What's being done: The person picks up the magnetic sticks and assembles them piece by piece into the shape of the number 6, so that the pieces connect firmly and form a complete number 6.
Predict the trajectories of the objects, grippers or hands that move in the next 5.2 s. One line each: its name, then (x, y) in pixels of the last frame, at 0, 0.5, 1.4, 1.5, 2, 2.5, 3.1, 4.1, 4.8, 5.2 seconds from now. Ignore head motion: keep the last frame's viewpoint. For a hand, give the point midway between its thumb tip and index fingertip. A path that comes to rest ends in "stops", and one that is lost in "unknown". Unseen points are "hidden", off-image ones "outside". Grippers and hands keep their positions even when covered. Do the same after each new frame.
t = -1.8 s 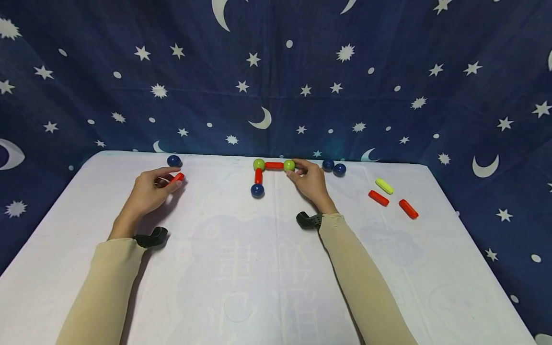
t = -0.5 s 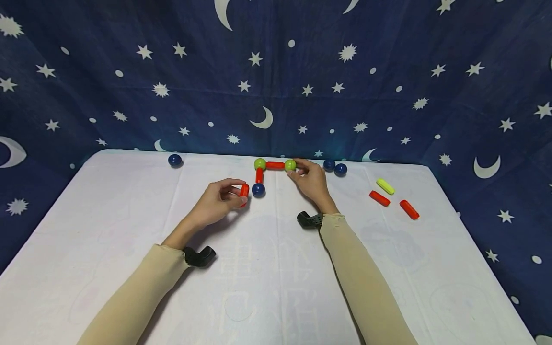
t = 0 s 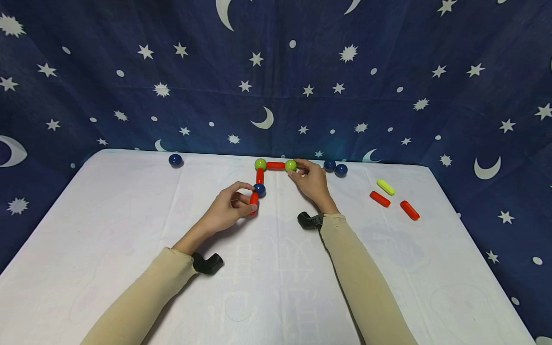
left hand: (257, 200) (261, 204) (262, 205) (262, 205) (263, 204) (257, 201) (226, 179) (174, 154) (176, 156) (179, 155)

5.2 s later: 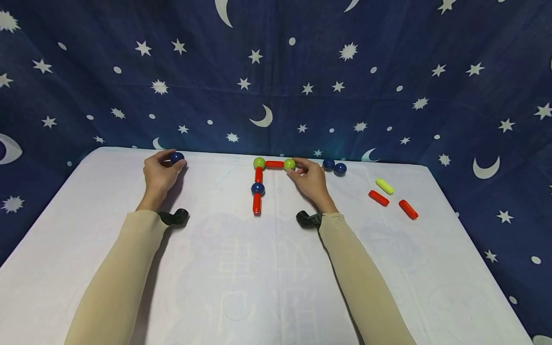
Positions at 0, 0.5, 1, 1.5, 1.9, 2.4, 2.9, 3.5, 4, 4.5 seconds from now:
dark blue magnetic ball: (177, 158) (200, 164) (220, 173) (234, 180) (243, 192) (249, 210) (254, 217) stops
left hand: (177, 154) (202, 161) (223, 172) (238, 180) (247, 195) (254, 214) (257, 222) (259, 224) (260, 222) (255, 187)

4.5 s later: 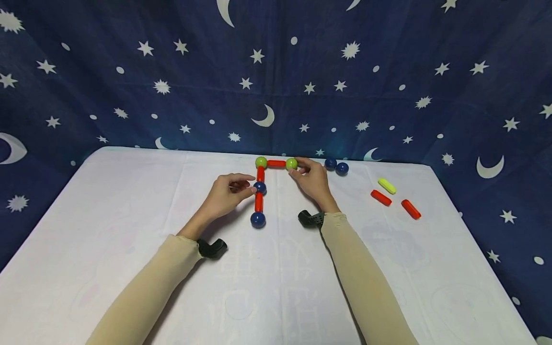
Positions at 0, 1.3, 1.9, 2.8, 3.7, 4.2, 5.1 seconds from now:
right hand: (293, 164) (294, 163) (302, 164) (347, 175) (380, 193) (382, 197) (376, 190)

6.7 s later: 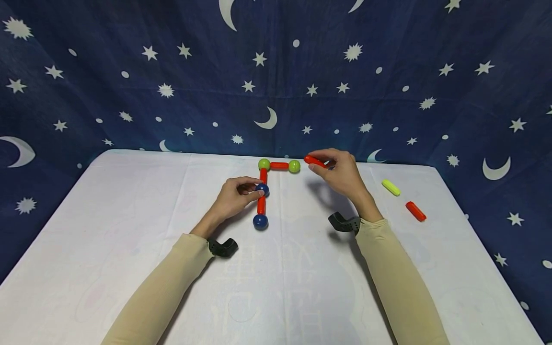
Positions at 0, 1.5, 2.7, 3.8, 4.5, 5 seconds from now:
red magnetic stick: (316, 162) (283, 187) (279, 189) stops
right hand: (312, 161) (278, 188) (275, 190) (314, 183) (359, 186) (384, 187)

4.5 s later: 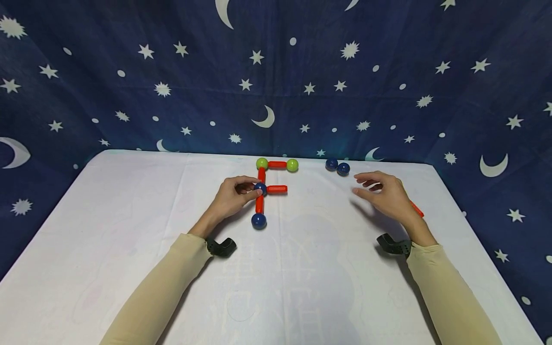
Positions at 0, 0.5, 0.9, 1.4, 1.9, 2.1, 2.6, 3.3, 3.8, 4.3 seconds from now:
red magnetic stick: (416, 209) (416, 209) (416, 209) (416, 209) (414, 206) (415, 198) (411, 188) (383, 176) (356, 175) (332, 184)
right hand: (357, 184) (382, 185) (404, 187) (409, 201) (409, 205) (411, 200) (408, 188) (377, 177) (350, 174) (326, 185)

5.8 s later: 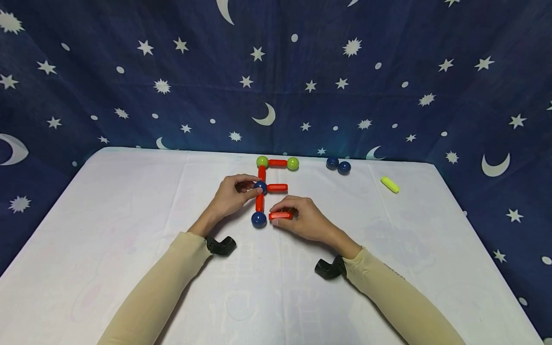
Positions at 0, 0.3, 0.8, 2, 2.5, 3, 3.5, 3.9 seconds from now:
right hand: (273, 219) (272, 220) (271, 221) (283, 209) (301, 188) (328, 162) (347, 159) (350, 162)

